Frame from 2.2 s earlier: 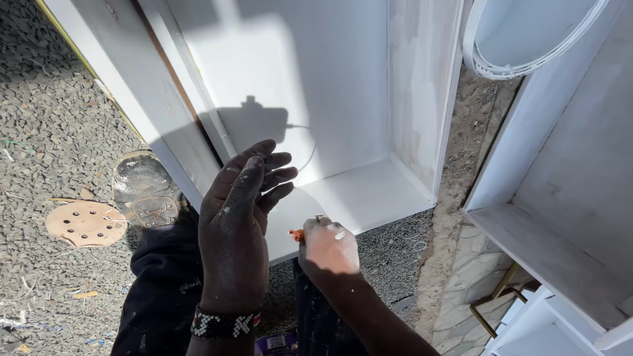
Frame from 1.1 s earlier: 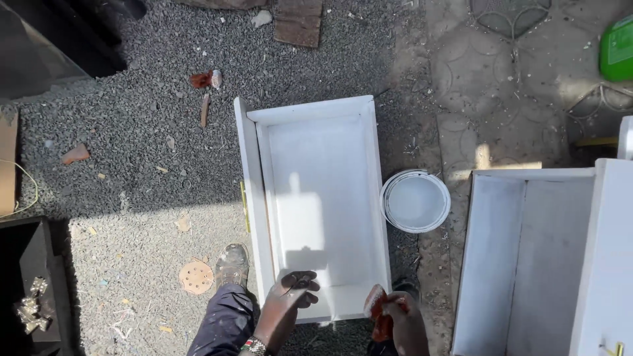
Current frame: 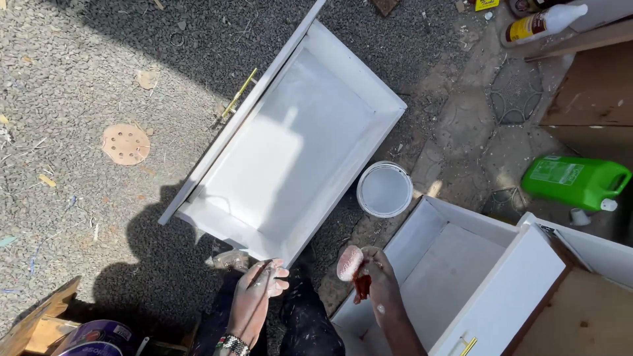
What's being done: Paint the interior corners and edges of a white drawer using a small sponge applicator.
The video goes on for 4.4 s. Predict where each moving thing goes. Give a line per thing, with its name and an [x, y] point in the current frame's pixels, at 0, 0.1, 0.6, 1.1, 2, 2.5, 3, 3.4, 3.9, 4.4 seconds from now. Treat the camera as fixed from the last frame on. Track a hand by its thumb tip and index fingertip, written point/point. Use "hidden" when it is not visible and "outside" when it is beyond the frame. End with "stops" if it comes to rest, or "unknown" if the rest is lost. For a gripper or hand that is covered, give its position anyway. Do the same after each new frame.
orange sponge applicator with white paint: [353, 270] [365, 262] [378, 190] [370, 188] [310, 204] [285, 245] [331, 175] [275, 243] [300, 236] [310, 223]
left hand: [275, 265]/[283, 261] [285, 266]/[297, 263] [337, 224]/[340, 220] [356, 212]/[353, 208] [269, 261]/[277, 257] [227, 263]/[232, 256] [229, 256]/[236, 250] [225, 254]/[231, 247] [221, 255]/[227, 247] [233, 251]/[239, 246]
right hand: [365, 262]/[358, 257] [375, 258]/[368, 258] [378, 191]/[382, 182] [371, 187]/[371, 182] [311, 202]/[309, 203] [290, 240]/[287, 250] [338, 174]/[340, 175] [285, 237]/[283, 243] [306, 225]/[306, 238] [308, 229]/[307, 222]

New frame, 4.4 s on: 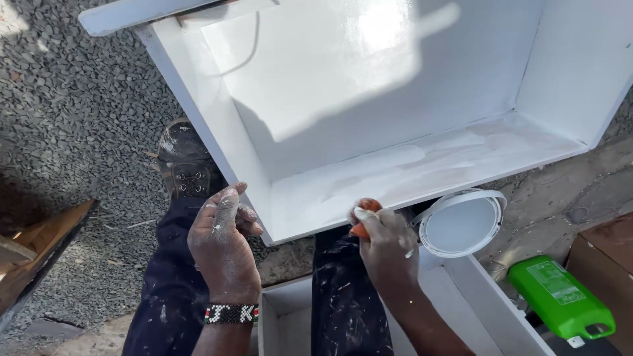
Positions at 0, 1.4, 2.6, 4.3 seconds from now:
orange sponge applicator with white paint: [364, 216] [359, 183] [434, 214] [511, 136]
left hand: [231, 194]/[245, 190] [324, 171]/[332, 168] [438, 249]/[435, 245] [290, 167]/[305, 164]
right hand: [352, 220]/[360, 211] [374, 188]/[370, 193] [442, 214]/[444, 215] [505, 145]/[509, 149]

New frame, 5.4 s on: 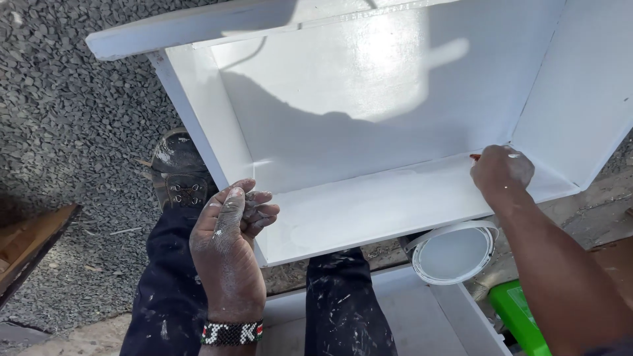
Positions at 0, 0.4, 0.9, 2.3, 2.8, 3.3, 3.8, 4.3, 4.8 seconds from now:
orange sponge applicator with white paint: [477, 157] [288, 204] [271, 197] [566, 210] [590, 198] [414, 276] [433, 225] [427, 240] [441, 258]
left hand: [237, 195]/[253, 186] [209, 188]/[227, 178] [203, 193]/[221, 182] [408, 233]/[409, 231] [441, 245]/[438, 244] [424, 231]/[422, 234] [431, 283]/[417, 254] [440, 274]/[436, 267] [439, 246]/[435, 235]
right hand: [478, 172]/[472, 166] [299, 211]/[298, 215] [277, 197]/[281, 202] [553, 222]/[565, 210] [585, 204]/[594, 201] [419, 273]/[416, 268] [430, 227]/[427, 224] [435, 241]/[435, 238] [452, 248]/[456, 249]

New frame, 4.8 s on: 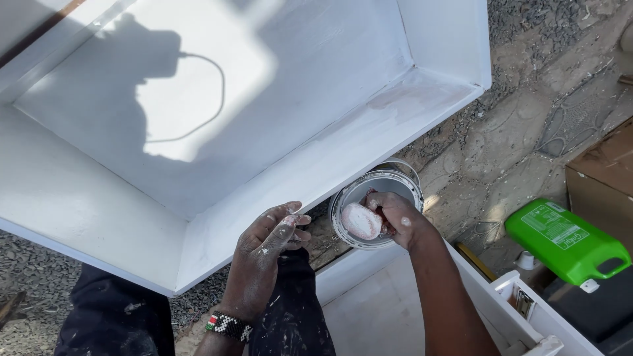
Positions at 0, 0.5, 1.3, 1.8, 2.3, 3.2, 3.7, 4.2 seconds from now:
orange sponge applicator with white paint: [363, 221] [334, 144] [306, 136] [277, 158] [329, 109] [334, 135] [338, 156] [203, 257]
left hand: [292, 220]/[303, 206] [274, 183]/[289, 171] [216, 169]/[228, 161] [204, 170]/[218, 162] [178, 174]/[193, 166] [250, 157]/[269, 150] [169, 168]/[188, 162] [136, 257]/[162, 268]
right hand: [372, 205]/[374, 205] [353, 132]/[357, 133] [325, 138]/[327, 138] [291, 152]/[296, 153] [335, 120]/[339, 116] [446, 92]/[456, 91] [362, 166]/[354, 162] [208, 251]/[222, 253]

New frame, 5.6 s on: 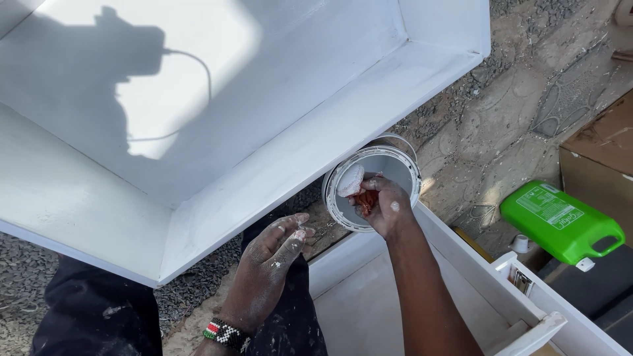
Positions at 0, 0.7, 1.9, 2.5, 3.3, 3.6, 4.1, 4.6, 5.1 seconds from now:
orange sponge applicator with white paint: [357, 187] [356, 195] [363, 208] [359, 173] [359, 202] [359, 196] [428, 128] [392, 33] [448, 62]
left hand: [300, 234]/[314, 230] [264, 225]/[284, 217] [266, 244]/[281, 229] [310, 233]/[317, 209] [284, 228]/[301, 211] [271, 226]/[289, 211] [258, 201]/[285, 197] [262, 146]/[284, 127] [261, 139]/[284, 120]
right hand: [365, 188]/[361, 181] [359, 182]/[365, 189] [371, 204]/[370, 208] [355, 175]/[352, 178] [366, 192]/[373, 195] [362, 183]/[367, 191] [445, 118]/[440, 116] [407, 45]/[407, 45] [446, 52]/[461, 51]

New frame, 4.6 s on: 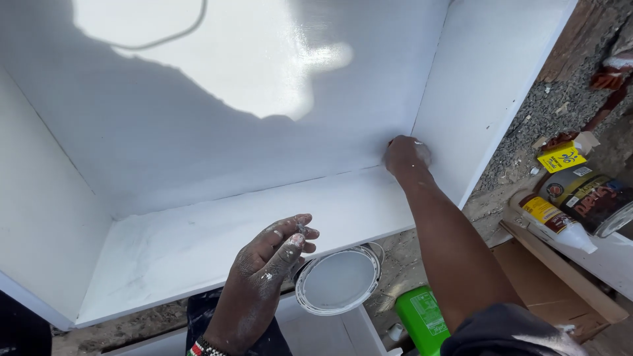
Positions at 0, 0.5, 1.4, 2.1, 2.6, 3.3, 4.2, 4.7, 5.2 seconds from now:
orange sponge applicator with white paint: [390, 146] [428, 199] [414, 188] [471, 215] [406, 140] [422, 17] [341, 26] [415, 34] [360, 174]
left hand: [297, 234]/[312, 216] [297, 226]/[314, 209] [312, 223]/[330, 238] [314, 227]/[332, 225] [325, 226]/[342, 217] [321, 199]/[339, 199] [303, 196]/[325, 198] [282, 198]/[303, 198] [253, 300]/[271, 285]
right hand: [397, 162]/[396, 160] [430, 193]/[438, 196] [424, 193]/[426, 194] [476, 221]/[479, 219] [387, 162]/[388, 156] [428, 28]/[437, 9] [343, 23]/[334, 17] [406, 53]/[411, 35] [374, 176]/[372, 190]

